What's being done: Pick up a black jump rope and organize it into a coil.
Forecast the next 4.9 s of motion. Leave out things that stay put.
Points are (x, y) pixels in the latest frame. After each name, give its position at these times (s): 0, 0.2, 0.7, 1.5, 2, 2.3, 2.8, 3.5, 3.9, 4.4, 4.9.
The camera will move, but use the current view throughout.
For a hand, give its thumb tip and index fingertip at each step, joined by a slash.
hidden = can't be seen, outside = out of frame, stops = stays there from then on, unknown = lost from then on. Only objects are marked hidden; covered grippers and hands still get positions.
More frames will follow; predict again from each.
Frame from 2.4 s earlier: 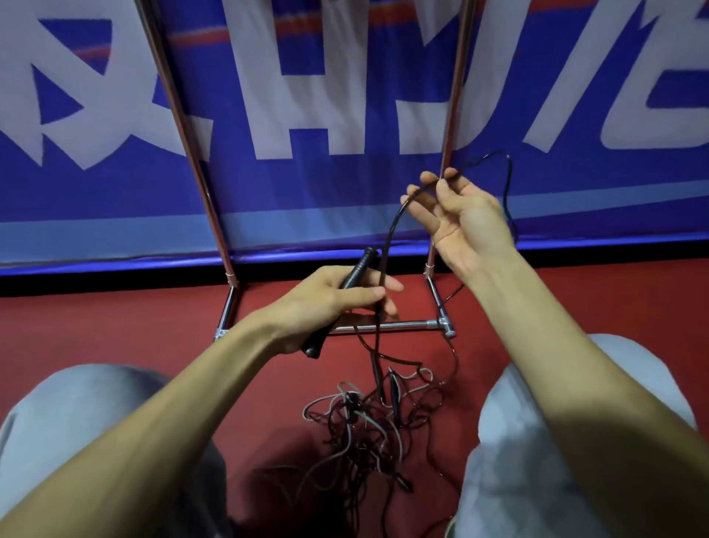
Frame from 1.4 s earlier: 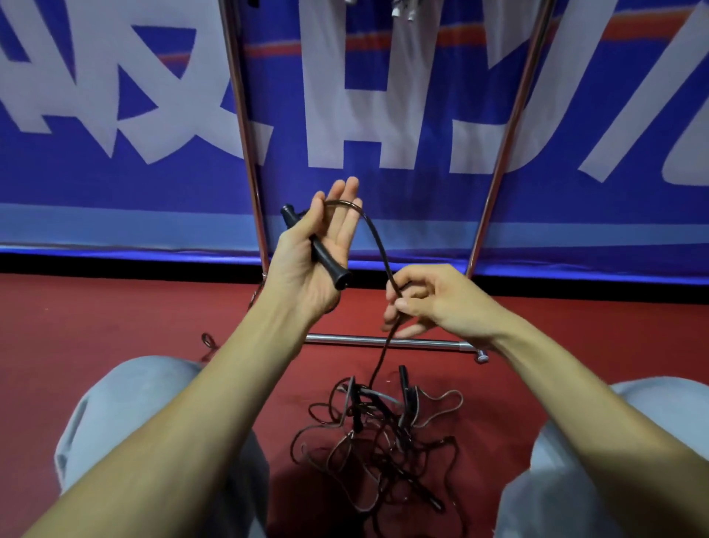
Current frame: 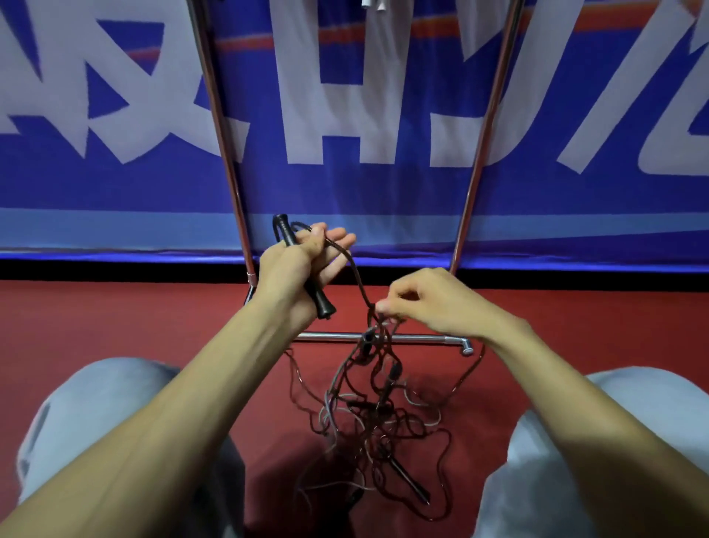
black jump rope: (319, 291) (307, 279) (319, 275) (391, 287) (352, 269) (313, 262) (291, 276) (392, 290) (367, 280) (315, 274) (375, 275)
left hand: (325, 228)/(330, 229) (305, 210)/(313, 210) (322, 210)/(334, 207) (414, 304)/(419, 313) (359, 232)/(361, 245) (307, 213)/(309, 221) (272, 227)/(279, 226) (410, 303)/(416, 314) (390, 252)/(400, 259) (302, 209)/(316, 207) (396, 281)/(410, 281)
right hand: (372, 305)/(393, 320) (377, 329)/(396, 331) (361, 295)/(358, 299) (463, 203)/(460, 209) (392, 268)/(372, 287) (372, 276)/(357, 284) (408, 276)/(398, 289) (483, 200)/(480, 196) (455, 217)/(448, 218) (374, 289)/(364, 292) (454, 199)/(452, 193)

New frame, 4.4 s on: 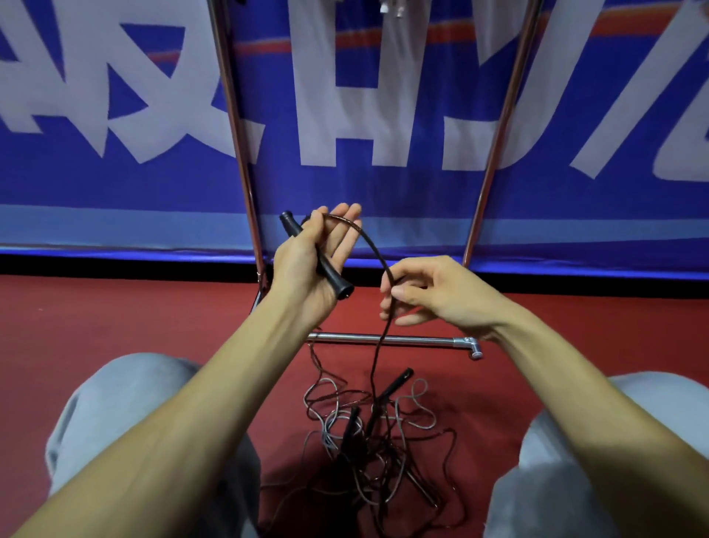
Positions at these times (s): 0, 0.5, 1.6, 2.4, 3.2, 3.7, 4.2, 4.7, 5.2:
black jump rope: (332, 275) (392, 276) (334, 288) (396, 277) (358, 292) (396, 290) (408, 281) (404, 274) (405, 263)
left hand: (321, 211)/(335, 209) (413, 283)/(426, 284) (339, 218)/(347, 222) (424, 281)/(427, 283) (367, 234)/(367, 241) (415, 297)/(410, 307) (421, 292)/(397, 284) (404, 275)/(380, 272) (407, 281)/(384, 289)
right hand: (390, 290)/(381, 293) (473, 203)/(472, 197) (398, 281)/(386, 294) (473, 214)/(470, 215) (406, 293)/(401, 293) (426, 254)/(430, 256) (422, 240)/(415, 284) (414, 243)/(439, 280) (440, 221)/(457, 249)

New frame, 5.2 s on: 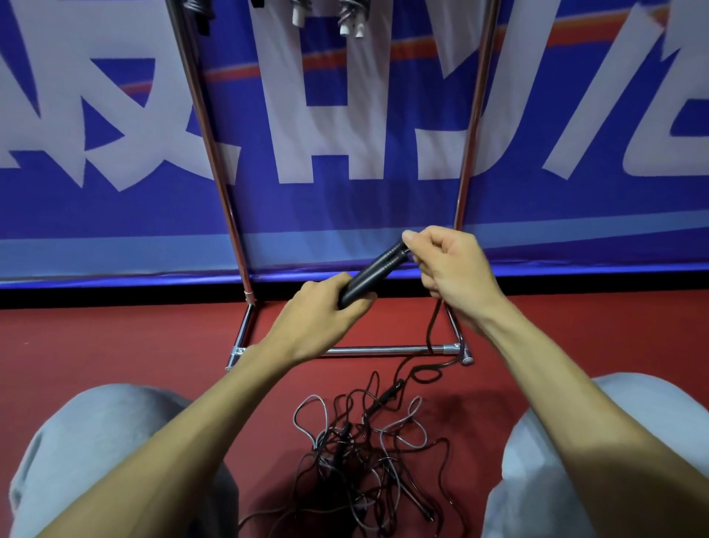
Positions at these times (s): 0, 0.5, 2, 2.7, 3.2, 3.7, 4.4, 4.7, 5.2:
black jump rope: (371, 277) (360, 259) (294, 250) (358, 292) (394, 301) (321, 246) (375, 317) (400, 311) (344, 241)
left hand: (375, 294)/(353, 303) (368, 269)/(347, 294) (298, 233)/(300, 255) (362, 293)/(333, 314) (376, 280)/(389, 320) (296, 251)/(315, 269) (348, 295)/(330, 319) (392, 310)/(363, 331) (336, 252)/(352, 234)
right hand: (402, 234)/(419, 261) (396, 231)/(409, 264) (328, 309)/(338, 340) (381, 300)/(408, 301) (386, 265)/(418, 281) (360, 321)/(372, 346) (394, 266)/(396, 280) (397, 273)/(404, 292) (371, 286)/(370, 316)

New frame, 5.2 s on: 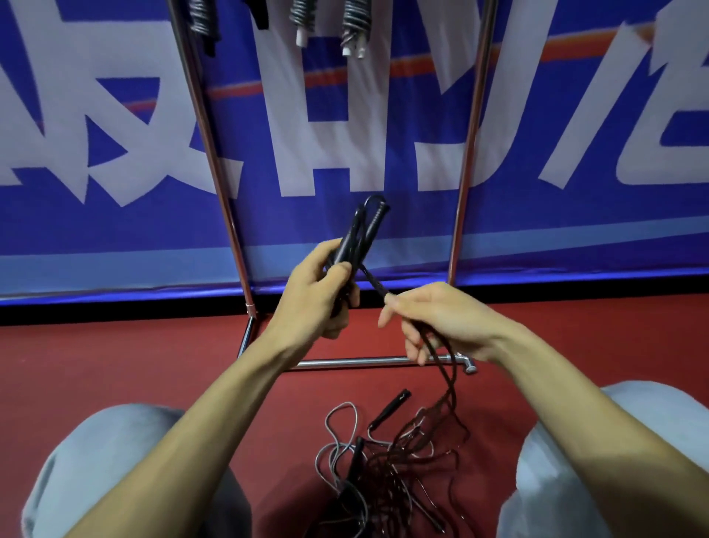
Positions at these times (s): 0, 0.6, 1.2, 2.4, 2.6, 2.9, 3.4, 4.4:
black jump rope: (354, 255) (381, 310) (401, 339) (365, 308) (367, 326) (402, 351) (406, 309) (376, 326)
left hand: (347, 266)/(362, 248) (364, 285)/(346, 330) (413, 364)/(385, 361) (364, 321)/(345, 306) (349, 343)/(351, 328) (399, 380)/(385, 359) (397, 323)/(399, 333) (365, 350)/(365, 328)
right hand: (382, 299)/(381, 329) (397, 287)/(397, 288) (398, 290)/(403, 306) (427, 367)/(419, 365) (412, 330)/(406, 340) (410, 295)/(405, 299) (413, 288)/(427, 298) (410, 320)/(399, 326)

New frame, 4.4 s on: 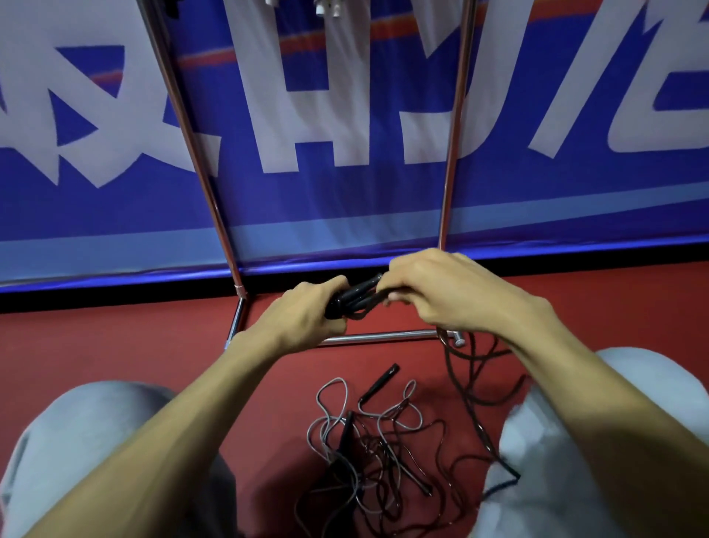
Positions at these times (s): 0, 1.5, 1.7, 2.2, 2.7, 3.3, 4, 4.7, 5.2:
black jump rope: (354, 300) (320, 268) (362, 298) (379, 304) (345, 260) (317, 266) (381, 323) (329, 270) (333, 290)
left hand: (345, 324)/(344, 302) (303, 282)/(297, 263) (349, 317)/(360, 299) (378, 319)/(361, 324) (351, 268)/(353, 247) (309, 275)/(302, 257) (394, 340)/(360, 324) (328, 255)/(336, 263) (327, 297)/(321, 275)
right hand: (387, 292)/(376, 298) (367, 306)/(396, 307) (367, 262)/(376, 268) (381, 263)/(383, 263) (366, 279)/(372, 304) (390, 278)/(403, 310) (393, 240)/(408, 247) (380, 278)/(378, 295) (372, 318)/(376, 310)

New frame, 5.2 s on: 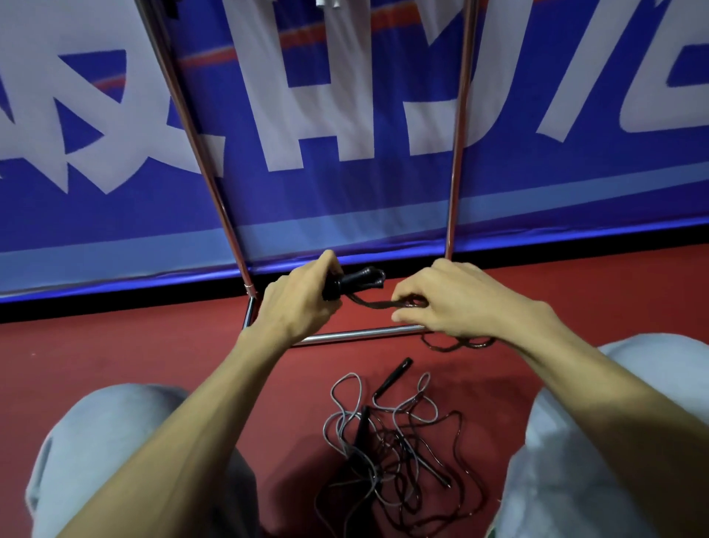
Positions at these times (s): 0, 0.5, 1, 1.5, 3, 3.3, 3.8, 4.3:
black jump rope: (346, 285) (385, 314) (338, 265) (318, 245) (331, 255) (295, 247) (298, 252) (315, 254)
left hand: (339, 292)/(333, 271) (399, 328)/(371, 319) (346, 231)/(351, 258) (334, 247)/(316, 244) (327, 232)/(350, 233) (291, 217)/(311, 229) (292, 226)/(305, 240) (312, 224)/(322, 249)
right hand: (386, 312)/(389, 303) (388, 272)/(414, 256) (377, 269)/(392, 279) (403, 300)/(394, 314) (373, 286)/(391, 301) (368, 299)/(354, 293) (373, 310)/(372, 329) (380, 315)/(377, 331)

